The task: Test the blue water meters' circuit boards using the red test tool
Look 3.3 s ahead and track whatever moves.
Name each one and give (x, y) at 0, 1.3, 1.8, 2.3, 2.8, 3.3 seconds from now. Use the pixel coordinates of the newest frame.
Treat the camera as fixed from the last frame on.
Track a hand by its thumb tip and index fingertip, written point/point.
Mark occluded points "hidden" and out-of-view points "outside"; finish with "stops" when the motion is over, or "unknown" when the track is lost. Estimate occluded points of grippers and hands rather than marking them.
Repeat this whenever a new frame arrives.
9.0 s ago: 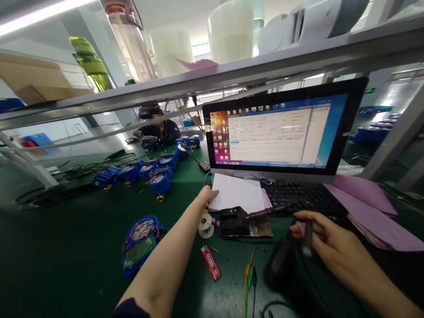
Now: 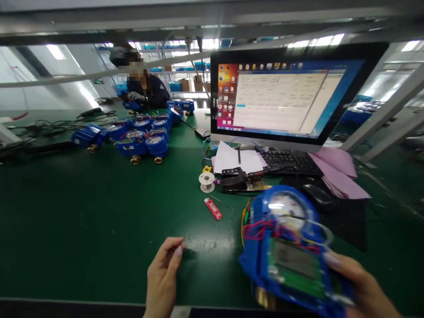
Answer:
blue water meter: (288, 249) (198, 236) stops
yellow and green alligator clip leads: (246, 215) (244, 238) outside outside (197, 291) (204, 296)
left hand: (181, 247)/(182, 241) (165, 257)/(181, 225) (213, 284)/(223, 271) (193, 270)/(198, 274) (194, 262)/(201, 259) (200, 280)/(205, 274)
right hand: (293, 251)/(280, 244) (245, 215)/(243, 212) unknown

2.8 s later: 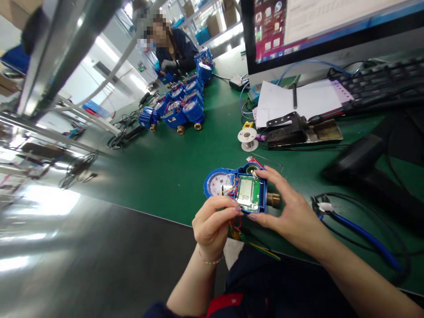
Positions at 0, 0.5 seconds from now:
yellow and green alligator clip leads: (240, 235) (247, 240)
left hand: (235, 213)/(240, 212) (241, 228)/(246, 224)

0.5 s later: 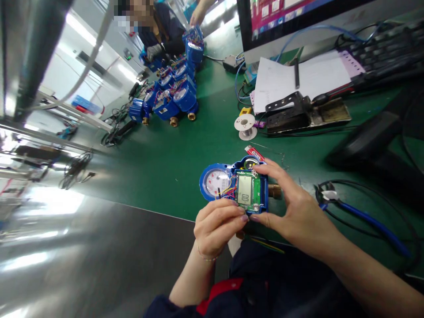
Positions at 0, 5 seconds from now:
black barcode scanner: (374, 150) (371, 215)
left hand: (241, 224)/(246, 220) (233, 204)/(246, 209)
right hand: (254, 210)/(253, 172) (380, 233)/(362, 211)

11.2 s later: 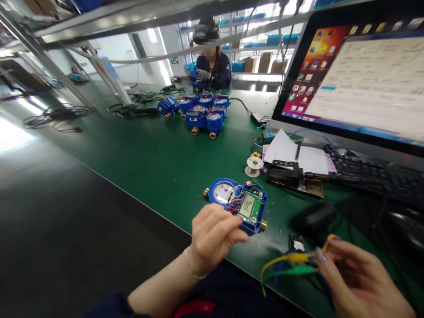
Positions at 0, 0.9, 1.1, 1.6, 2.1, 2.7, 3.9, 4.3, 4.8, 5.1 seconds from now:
blue water meter: (238, 201) (237, 206) (237, 206) (240, 204) (243, 203) (247, 201) (223, 209) (223, 217) (226, 209) (226, 209)
yellow and green alligator clip leads: (299, 263) (270, 224) stops
red lighter-shaped test tool: hidden hidden hidden hidden hidden hidden (274, 183) (250, 243) (234, 245) (231, 240)
left hand: (247, 232)/(243, 219) (234, 206)/(232, 209) (233, 203)/(229, 202) (232, 195)/(233, 200) (236, 191)/(236, 192) (228, 192)/(233, 197) (220, 241)/(195, 192) (212, 249)/(203, 205) (209, 230)/(209, 200) (211, 241)/(205, 195)
right hand: (306, 240)/(312, 233) (232, 193)/(231, 193) (229, 187)/(233, 191) (234, 182)/(243, 187) (236, 183)/(247, 188) (261, 165)/(251, 175) (268, 192)/(269, 192) (248, 219)/(241, 249) (238, 219)/(230, 251) (229, 219)/(229, 247)

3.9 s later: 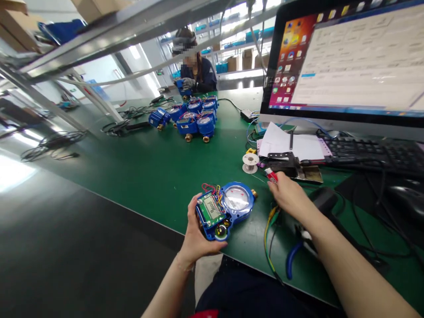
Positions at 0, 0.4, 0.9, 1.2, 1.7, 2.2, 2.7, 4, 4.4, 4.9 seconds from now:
red lighter-shaped test tool: (272, 176) (254, 239) (240, 244) (237, 239) (236, 238) (235, 238) (235, 236) (234, 234) (235, 235) (235, 237)
left hand: (226, 242)/(195, 197) (220, 251)/(204, 209) (215, 233)/(210, 203) (218, 243)/(205, 198) (189, 231)/(186, 195) (175, 205)/(181, 195) (176, 206)/(184, 196) stops
right hand: (268, 185)/(269, 186) (250, 216)/(247, 246) (241, 218)/(236, 251) (232, 219)/(235, 246) (230, 221)/(236, 243) (229, 221)/(236, 244) (231, 218)/(236, 239) (230, 217)/(234, 238) (233, 213)/(235, 242) (230, 221)/(236, 244)

